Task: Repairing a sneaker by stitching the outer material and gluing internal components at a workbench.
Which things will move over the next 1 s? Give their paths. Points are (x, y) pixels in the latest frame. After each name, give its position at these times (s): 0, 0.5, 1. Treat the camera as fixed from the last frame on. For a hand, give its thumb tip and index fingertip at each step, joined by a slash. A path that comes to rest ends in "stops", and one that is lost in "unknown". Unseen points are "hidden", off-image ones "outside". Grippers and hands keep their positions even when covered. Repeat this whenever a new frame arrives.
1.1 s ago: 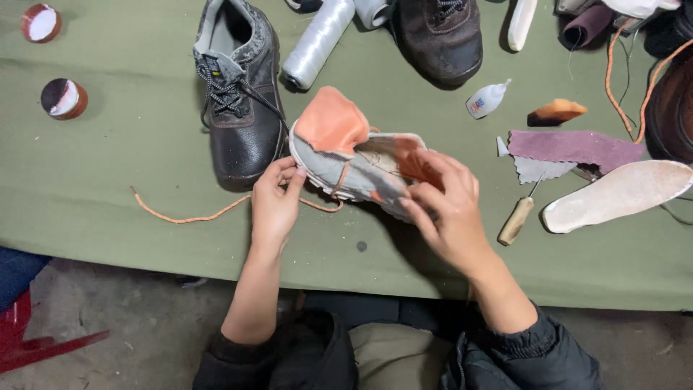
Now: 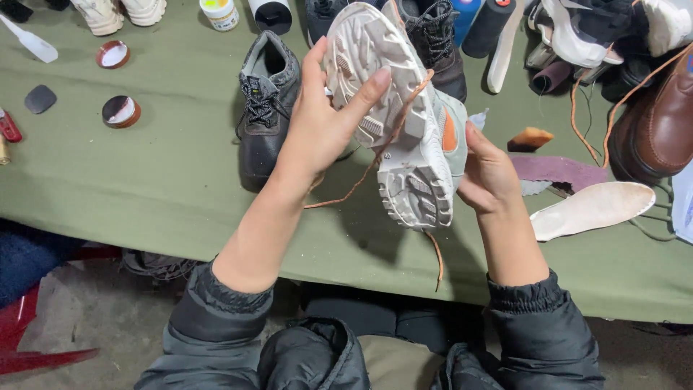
grey and orange sneaker: (401, 119) (364, 179) (387, 201)
left hand: (380, 77)/(324, 40) (268, 149)/(311, 142) (314, 201)/(350, 185)
right hand: (463, 126)/(443, 110) (424, 175)/(421, 174) (426, 145)/(407, 154)

